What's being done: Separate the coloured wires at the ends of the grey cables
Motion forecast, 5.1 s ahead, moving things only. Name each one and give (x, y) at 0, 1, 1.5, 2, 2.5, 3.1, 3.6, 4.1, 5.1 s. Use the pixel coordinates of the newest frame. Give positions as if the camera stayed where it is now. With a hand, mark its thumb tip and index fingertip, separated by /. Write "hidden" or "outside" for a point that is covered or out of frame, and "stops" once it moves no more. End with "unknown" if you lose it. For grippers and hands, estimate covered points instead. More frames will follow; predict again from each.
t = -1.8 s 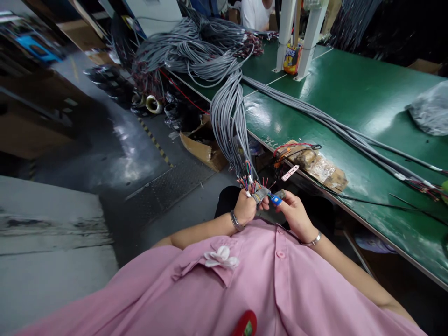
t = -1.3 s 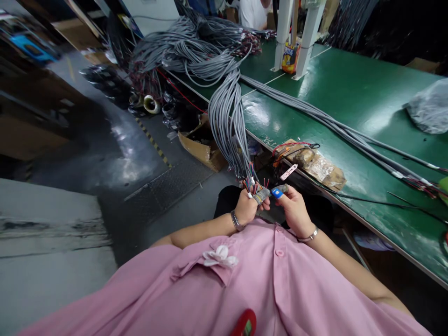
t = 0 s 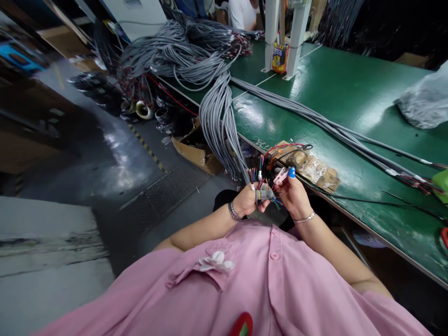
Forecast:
left hand: (271, 193)/(269, 195) (269, 191)/(266, 192) (272, 192)/(268, 195) (270, 194)/(268, 197) (272, 191)/(269, 195) (265, 190)/(262, 196) (265, 188)/(264, 192) (267, 190)/(265, 194) (265, 186)/(264, 190)

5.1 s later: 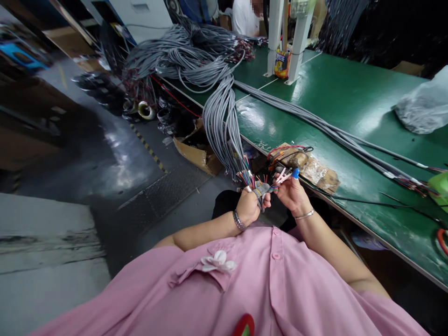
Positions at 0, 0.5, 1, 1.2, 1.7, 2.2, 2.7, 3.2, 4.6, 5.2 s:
grey cable ends with coloured wires: (254, 186) (254, 187) (257, 195) (262, 202) (254, 194) (253, 194) (258, 196) (253, 193) (251, 192) (255, 195)
left hand: (268, 185)/(266, 189) (267, 189)/(265, 194) (272, 203)/(267, 210) (277, 214)/(269, 218) (268, 195)/(268, 203) (270, 198)/(270, 205) (273, 205)/(270, 213) (268, 198)/(268, 207) (265, 193)/(266, 200) (270, 200)/(267, 210)
right hand: (291, 171)/(285, 177) (296, 173)/(281, 180) (275, 197)/(277, 200) (268, 202)/(268, 206) (273, 200)/(275, 199) (286, 190)/(281, 190) (267, 195)/(271, 200) (267, 193)/(269, 198) (272, 194)/(274, 196) (270, 194)/(271, 199)

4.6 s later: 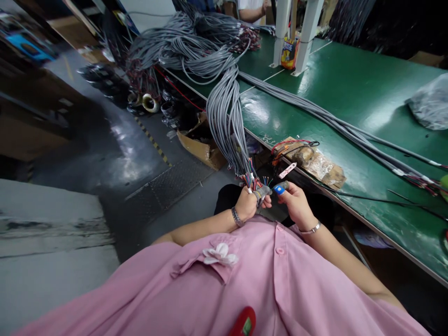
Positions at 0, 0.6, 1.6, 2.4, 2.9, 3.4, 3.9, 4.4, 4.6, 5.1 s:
grey cable ends with coloured wires: (255, 186) (259, 189) (262, 178) (264, 179) (263, 178) (262, 178) (267, 176) (267, 176) (266, 177) (260, 182)
left hand: (268, 187)/(270, 194) (274, 195)/(271, 205) (275, 186)/(274, 191) (277, 190)/(275, 194) (277, 185)/(278, 191) (277, 186)/(276, 191) (279, 185)/(278, 190) (278, 184)/(277, 188) (277, 186)/(276, 190) (277, 188)/(277, 193)
right hand: (276, 189)/(278, 191) (274, 188)/(275, 193) (297, 168)/(288, 176) (303, 165)/(285, 173) (298, 165)/(287, 172) (301, 164)/(285, 171) (299, 165)/(286, 171) (297, 164)/(285, 169) (301, 165)/(284, 171) (299, 167)/(287, 172)

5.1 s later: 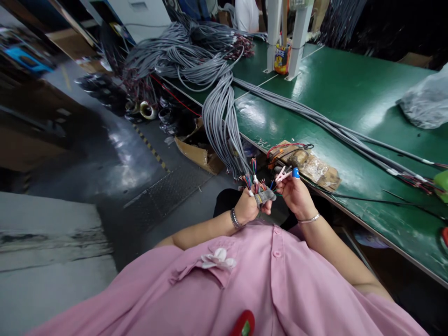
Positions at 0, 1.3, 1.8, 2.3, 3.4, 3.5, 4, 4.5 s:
grey cable ends with coloured wires: (255, 187) (261, 191) (258, 183) (262, 182) (260, 181) (262, 181) (265, 183) (257, 186)
left hand: (272, 192)/(272, 197) (275, 198)/(271, 204) (272, 186)/(273, 192) (278, 186)/(276, 192) (277, 184)/(270, 189) (278, 184)/(269, 188) (279, 189)/(271, 190) (271, 190)/(270, 193)
right hand: (293, 170)/(282, 175) (273, 192)/(274, 195) (292, 174)/(281, 180) (291, 167)/(286, 175) (294, 171)/(284, 178) (293, 170)/(282, 177) (292, 168)/(283, 171) (296, 177)/(287, 184)

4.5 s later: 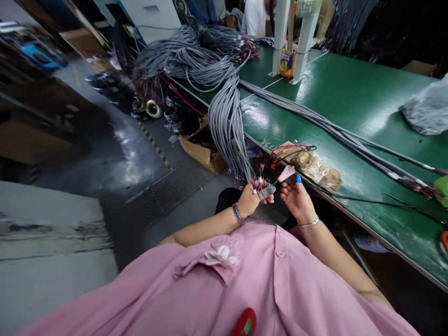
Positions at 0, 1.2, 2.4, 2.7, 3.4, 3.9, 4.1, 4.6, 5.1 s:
grey cable ends with coloured wires: (260, 184) (266, 213) (223, 210) (213, 199) (249, 193) (259, 196) (259, 195) (247, 189) (248, 189)
left hand: (274, 189)/(273, 192) (269, 227)/(272, 194) (239, 210)/(248, 202) (231, 198)/(239, 194) (267, 196)/(271, 195) (273, 208)/(267, 204) (273, 203)/(268, 203) (265, 192)/(262, 199) (266, 194)/(260, 201)
right hand: (298, 177)/(289, 184) (262, 227)/(262, 215) (294, 207)/(289, 196) unknown

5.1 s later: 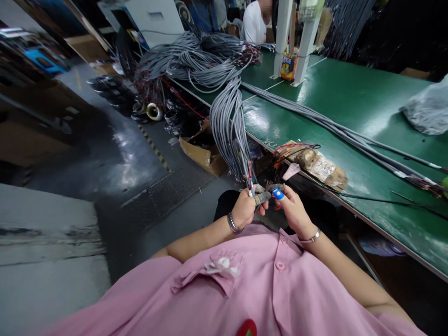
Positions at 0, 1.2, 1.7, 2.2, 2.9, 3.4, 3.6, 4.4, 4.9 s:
grey cable ends with coloured wires: (252, 188) (250, 191) (249, 190) (254, 192) (253, 192) (252, 188) (259, 181) (265, 179) (261, 183)
left hand: (272, 192)/(265, 199) (268, 192)/(265, 201) (265, 192)/(263, 200) (271, 196)/(267, 202) (271, 195)/(266, 203) (267, 190)/(264, 197) (273, 188)/(271, 194) (281, 184)/(279, 192) (280, 188)/(277, 196)
right hand: (273, 191)/(271, 193) (271, 190)/(271, 195) (272, 193)/(273, 198) (272, 191)/(275, 184) (272, 191)/(276, 185) (295, 181)/(285, 184) (302, 171)/(289, 178) (301, 164)/(288, 170) (301, 168)/(287, 174)

